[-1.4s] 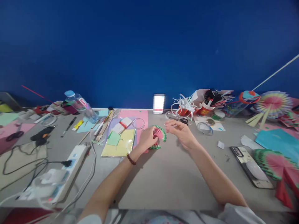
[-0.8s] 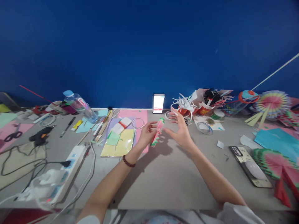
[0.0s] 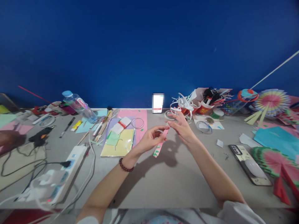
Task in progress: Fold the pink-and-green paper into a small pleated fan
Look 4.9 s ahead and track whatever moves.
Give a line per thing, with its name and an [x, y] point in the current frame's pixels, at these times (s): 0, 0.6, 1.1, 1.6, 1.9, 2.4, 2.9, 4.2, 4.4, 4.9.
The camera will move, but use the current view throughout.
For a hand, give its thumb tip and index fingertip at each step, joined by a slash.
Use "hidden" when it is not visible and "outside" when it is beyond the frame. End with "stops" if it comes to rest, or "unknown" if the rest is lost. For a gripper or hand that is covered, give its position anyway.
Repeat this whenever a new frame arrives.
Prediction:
small pink-and-green pleated paper fan: [161, 141] [161, 134] [162, 135] [157, 130] [154, 129] [159, 130] [158, 134] [160, 127] stops
small white strip of tape: hidden [167, 126] [169, 127] [169, 127] [165, 124] [165, 129] [168, 130] [170, 131] [169, 133] [171, 138]
left hand: [167, 136]/[168, 129] [164, 134]/[164, 122] [164, 134]/[165, 121] [159, 128]/[148, 114] [156, 128]/[152, 118] [155, 123]/[156, 123] [155, 121]/[156, 124] [160, 129]/[159, 126] [161, 130]/[160, 127] [162, 131]/[159, 129]
right hand: [169, 121]/[173, 112] [166, 127]/[163, 120] [171, 122]/[172, 122] [172, 122]/[168, 118] [167, 127]/[163, 118] [166, 125]/[159, 122] [167, 128]/[164, 126] [169, 132]/[165, 118] [168, 135]/[162, 124] [170, 140]/[159, 125]

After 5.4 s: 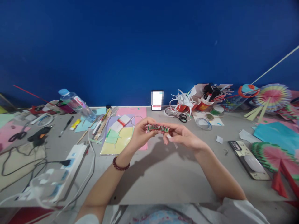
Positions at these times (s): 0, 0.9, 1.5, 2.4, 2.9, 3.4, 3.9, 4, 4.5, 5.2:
small pink-and-green pleated paper fan: [158, 129] [158, 134] [161, 141] [159, 145] [159, 142] [158, 141] [156, 142] [156, 143] [157, 148] [159, 142]
small white strip of tape: [170, 138] [181, 121] hidden hidden hidden hidden hidden hidden hidden hidden
left hand: [161, 131]/[155, 129] [154, 124]/[151, 118] [161, 134]/[155, 124] [164, 135]/[158, 130] [164, 134]/[162, 130] [163, 132]/[163, 131] [163, 132]/[159, 132] [162, 131]/[159, 132] [165, 137]/[164, 138] [162, 133]/[165, 134]
right hand: [169, 139]/[157, 124] [180, 124]/[172, 115] [165, 130]/[167, 126] [166, 130]/[160, 127] [166, 130]/[165, 131] [166, 129]/[166, 129] [166, 129]/[163, 129] [166, 129]/[163, 129] [167, 134]/[166, 135] [168, 129]/[167, 131]

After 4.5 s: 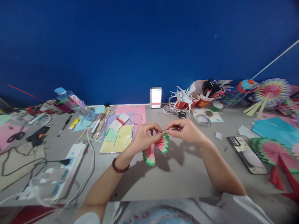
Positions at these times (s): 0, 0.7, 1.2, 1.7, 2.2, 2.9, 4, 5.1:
small pink-and-green pleated paper fan: [156, 146] [158, 139] [158, 139] [155, 141] [154, 138] [158, 139] [162, 143] [154, 130]
left hand: [164, 134]/[163, 135] [161, 130]/[164, 131] [160, 131]/[163, 132] [162, 129]/[163, 131] [161, 129]/[161, 128] [161, 131]/[161, 130] [161, 132]/[162, 130] [162, 126]/[161, 129]
right hand: [166, 131]/[165, 132] [167, 126]/[166, 128] [168, 125]/[167, 127] [165, 126]/[164, 129] [165, 130]/[162, 126] [166, 130]/[162, 127] [164, 130]/[162, 128] [163, 135]/[158, 134]

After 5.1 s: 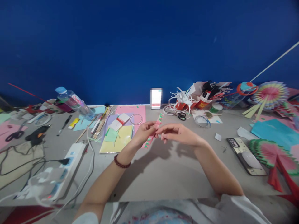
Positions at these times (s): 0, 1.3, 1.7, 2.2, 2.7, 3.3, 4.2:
small pink-and-green pleated paper fan: [154, 131] [161, 136] [164, 132] [166, 134] [160, 125] stops
left hand: [162, 126]/[161, 129] [158, 123]/[157, 119] [155, 122]/[154, 118] [157, 124]/[156, 122] [159, 124]/[158, 123] [159, 125]/[158, 124] [153, 121]/[148, 117]
right hand: [163, 136]/[158, 134] [160, 127]/[159, 127] [159, 126]/[158, 124] [160, 126]/[164, 113] [161, 125]/[165, 111] [161, 125]/[165, 112] [159, 126]/[162, 116]

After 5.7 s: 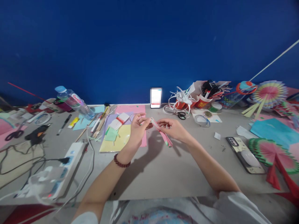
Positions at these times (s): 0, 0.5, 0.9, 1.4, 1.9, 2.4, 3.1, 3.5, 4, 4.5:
small pink-and-green pleated paper fan: [161, 132] [161, 133] [158, 134] [161, 136] [160, 136] [161, 136] [167, 137] [167, 135] [161, 125] [160, 124]
left hand: [151, 119]/[145, 115] [155, 121]/[149, 112] [154, 122]/[149, 114] [152, 120]/[150, 114] [150, 117]/[151, 116] [152, 124]/[153, 117] [157, 126]/[157, 122] [157, 126]/[155, 121] [158, 125]/[156, 122] [158, 127]/[158, 123]
right hand: [158, 128]/[155, 125] [158, 129]/[157, 129] [156, 131]/[154, 129] [154, 128]/[156, 131] [157, 133]/[155, 126] [157, 132]/[158, 127] [158, 123]/[160, 122] [158, 124]/[156, 123] [162, 126]/[157, 125] [162, 124]/[158, 125]

